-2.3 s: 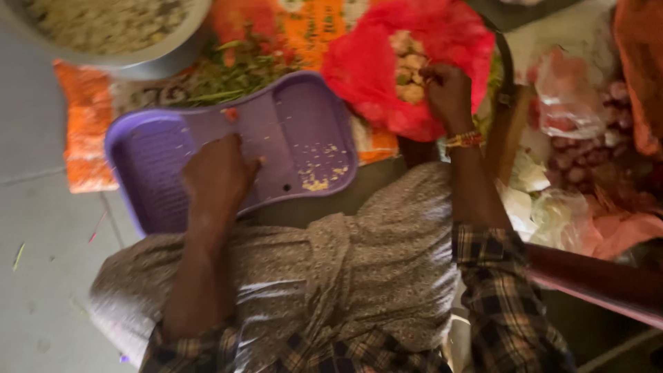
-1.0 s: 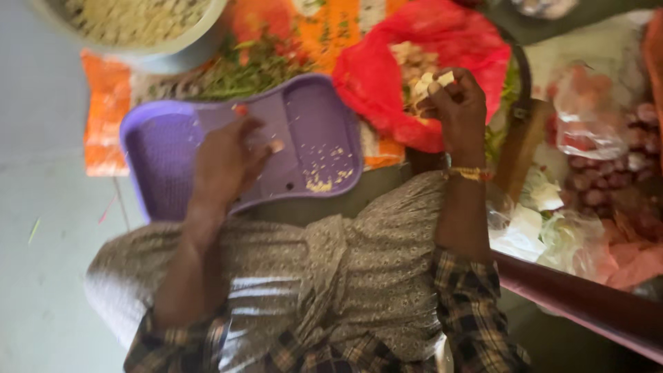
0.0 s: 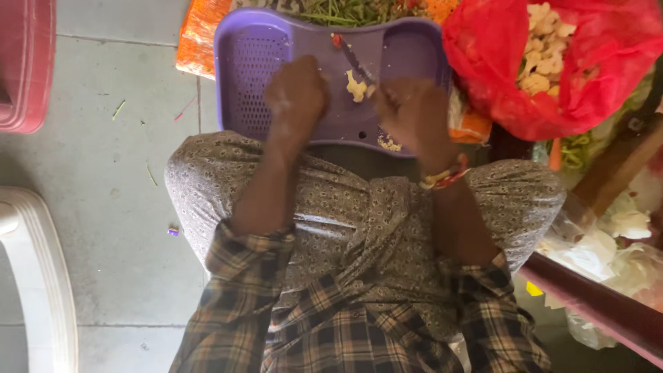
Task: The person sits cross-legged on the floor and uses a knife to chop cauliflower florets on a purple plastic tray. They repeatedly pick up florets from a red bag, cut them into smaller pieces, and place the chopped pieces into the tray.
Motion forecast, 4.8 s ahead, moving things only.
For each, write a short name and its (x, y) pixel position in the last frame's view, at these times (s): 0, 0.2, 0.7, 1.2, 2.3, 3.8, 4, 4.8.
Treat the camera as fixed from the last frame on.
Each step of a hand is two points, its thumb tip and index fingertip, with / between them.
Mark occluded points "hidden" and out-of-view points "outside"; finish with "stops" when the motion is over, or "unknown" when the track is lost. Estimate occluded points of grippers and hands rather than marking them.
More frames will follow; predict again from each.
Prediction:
small dark-bladed knife: (360, 70) (379, 75) (369, 90) (352, 89) (348, 93) (363, 92) (367, 93) (356, 86)
cauliflower floret: (356, 87) (356, 88) (343, 82) (356, 94) (349, 100) (347, 101) (348, 96) (351, 89)
left hand: (322, 80)/(311, 77) (367, 96)/(336, 84) (347, 96)/(329, 74) (345, 97)/(346, 88) (343, 102)/(345, 85) (341, 104)/(342, 90) (341, 98)/(342, 72) (348, 98)/(344, 81)
right hand: (371, 93)/(379, 99) (394, 85)/(403, 90) (383, 110)/(382, 101) (361, 115)/(368, 116) (363, 116)/(361, 118) (376, 113)/(376, 111) (380, 108)/(378, 101) (372, 110)/(373, 110)

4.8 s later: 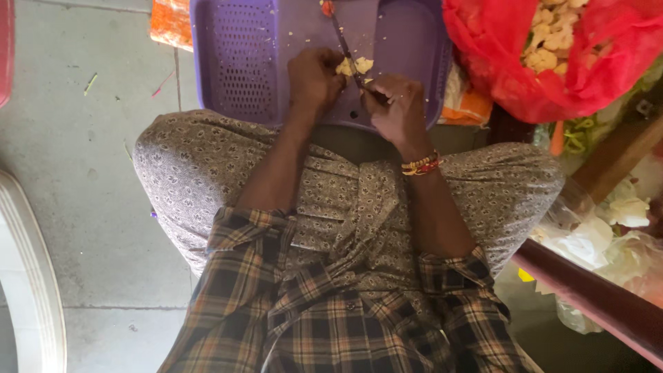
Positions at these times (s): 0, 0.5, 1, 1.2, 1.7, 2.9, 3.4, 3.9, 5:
small dark-bladed knife: (352, 64) (361, 62) (349, 69) (347, 69) (350, 68) (341, 75) (343, 73) (338, 70) (387, 36)
left hand: (343, 77)/(339, 58) (331, 75)/(340, 59) (339, 74)/(337, 59) (334, 72)/(335, 59) (320, 57)/(319, 40) (324, 73)/(327, 66) (331, 79)/(336, 72) (333, 68)/(329, 60) (357, 61)/(366, 41)
right hand: (368, 91)/(370, 90) (375, 96)/(378, 97) (360, 93)/(362, 92) (359, 96)/(360, 94) (369, 91)/(373, 87) (354, 106)/(355, 106) (355, 100)/(356, 100) (351, 104)/(349, 99) (412, 45)/(415, 39)

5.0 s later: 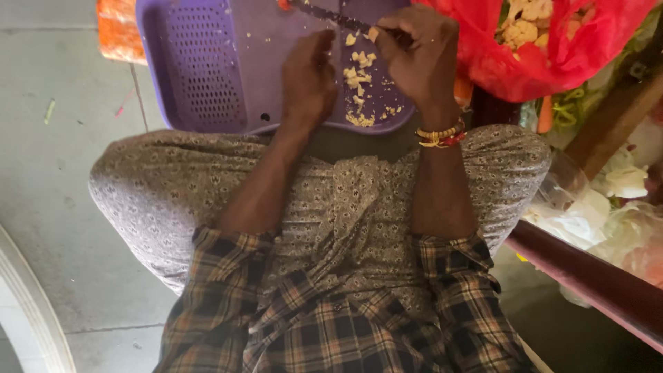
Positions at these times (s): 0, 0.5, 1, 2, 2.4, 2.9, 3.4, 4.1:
small dark-bladed knife: (350, 23) (316, 62) (314, 44) (312, 59) (331, 56) (312, 66) (321, 61) (328, 58)
cauliflower floret: hidden hidden hidden (310, 71) (303, 65) (307, 68) (311, 70) (304, 54)
left hand: (324, 52)/(331, 30) outside outside (297, 77)/(302, 54) (294, 77)/(293, 51) (304, 75)/(301, 48) (308, 83)/(301, 48) (304, 74)/(300, 68)
right hand: (378, 30)/(380, 24) (321, 103)/(322, 88) (335, 91)/(335, 81) (329, 92)/(329, 87) (347, 76)/(347, 73) (324, 87)/(333, 90) (336, 77)/(332, 69) (339, 79)/(340, 74)

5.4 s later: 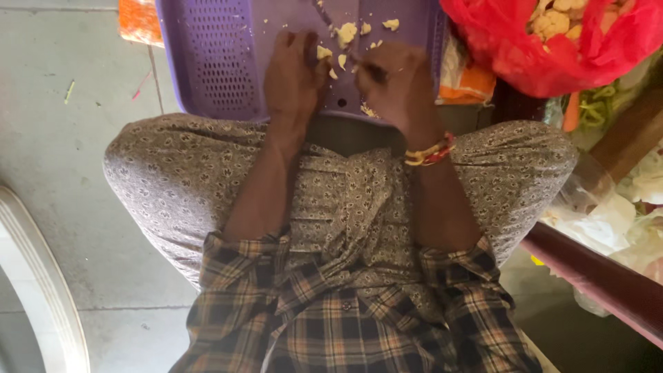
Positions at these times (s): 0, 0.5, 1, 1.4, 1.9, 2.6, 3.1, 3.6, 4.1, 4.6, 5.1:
small dark-bladed knife: (344, 47) (331, 54) (359, 38) (355, 42) (341, 44) (334, 58) (355, 35) (351, 46) (342, 51) (349, 41) (336, 61)
cauliflower floret: (324, 53) (335, 38) (342, 42) (337, 41) (334, 44) (321, 43) (342, 38) (341, 42) (327, 53) (314, 62) (319, 64)
left hand: (326, 57)/(313, 33) (323, 48)/(315, 33) (341, 51)/(331, 34) (325, 49)/(331, 35) (325, 46)/(328, 39) (316, 47)/(309, 29) (335, 41)/(332, 33) (341, 50)/(333, 41) (320, 44)/(319, 30) (302, 56)/(299, 43) (319, 76)/(306, 61)
right hand: (363, 61)/(362, 62) (357, 75)/(356, 75) (383, 47)/(383, 43) (379, 56)/(381, 54) (365, 63)/(369, 64) (356, 83)/(358, 80) (382, 46)/(382, 45) (370, 57)/(371, 61) (371, 69)/(369, 63) (373, 54)/(374, 49) (350, 80)/(353, 74)

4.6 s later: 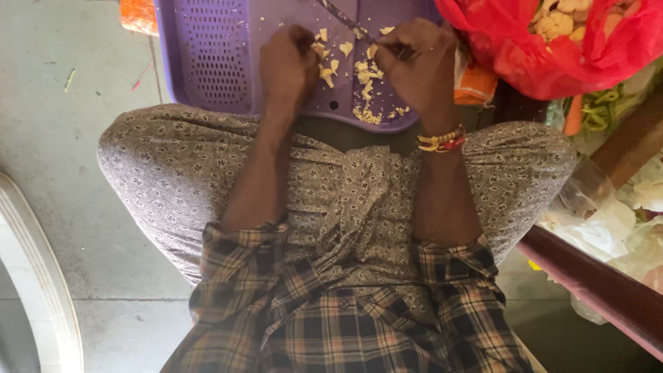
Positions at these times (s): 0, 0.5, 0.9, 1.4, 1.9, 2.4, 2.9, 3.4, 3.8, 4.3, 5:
small dark-bladed knife: (358, 30) (344, 50) (351, 44) (351, 44) (341, 51) (342, 50) (341, 44) (345, 50) (343, 47) (341, 52) (348, 50)
cauliflower floret: (321, 51) (326, 53) (334, 48) (338, 46) (335, 48) (340, 51) (343, 44) (338, 48) (325, 48) (337, 53) (334, 45)
left hand: (310, 44)/(307, 30) (325, 65)/(313, 49) (328, 56)/(330, 52) (332, 58)/(337, 54) (333, 59)/(332, 58) (334, 62)/(330, 51) (348, 68)/(347, 51) (332, 60)/(331, 51) (325, 55)/(324, 47) (331, 52)/(330, 56) (333, 51)/(330, 42)
right hand: (382, 45)/(383, 39) (357, 70)/(360, 64) (368, 62)/(366, 59) (366, 62)/(365, 60) (361, 74)/(359, 71) (358, 70)/(359, 67) (359, 70)/(360, 68) (363, 71)/(362, 69) (358, 70)/(358, 70) (357, 72)/(356, 69) (366, 63)/(365, 61)

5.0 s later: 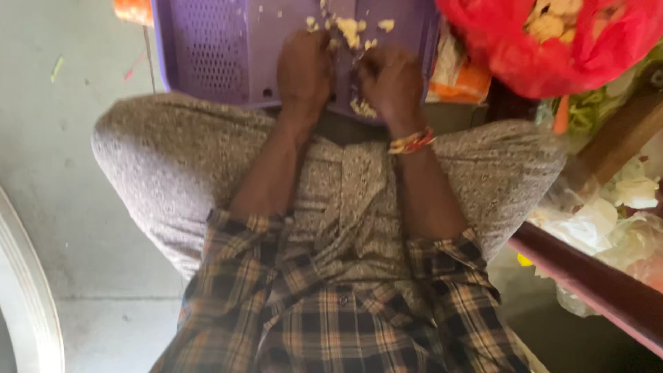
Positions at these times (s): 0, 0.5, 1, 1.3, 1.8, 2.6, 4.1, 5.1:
small dark-bladed knife: (346, 50) (347, 41) (334, 54) (343, 52) (337, 52) (328, 55) (362, 25) (375, 10)
cauliflower floret: (334, 44) (308, 50) (329, 51) (327, 47) (329, 54) (327, 47) hidden hidden
left hand: (332, 49)/(329, 41) (309, 51)/(307, 33) (318, 48)/(318, 36) (316, 49)/(319, 28) (315, 52)/(322, 48) (316, 56)/(317, 54) (324, 30)/(316, 6) (326, 47)/(325, 16)
right hand: (363, 62)/(363, 61) (361, 58)/(364, 56) (343, 75)/(345, 73) (352, 75)/(355, 71) (350, 75)/(353, 73) (342, 77)/(345, 77) (386, 39)/(391, 36) (400, 24)/(400, 19)

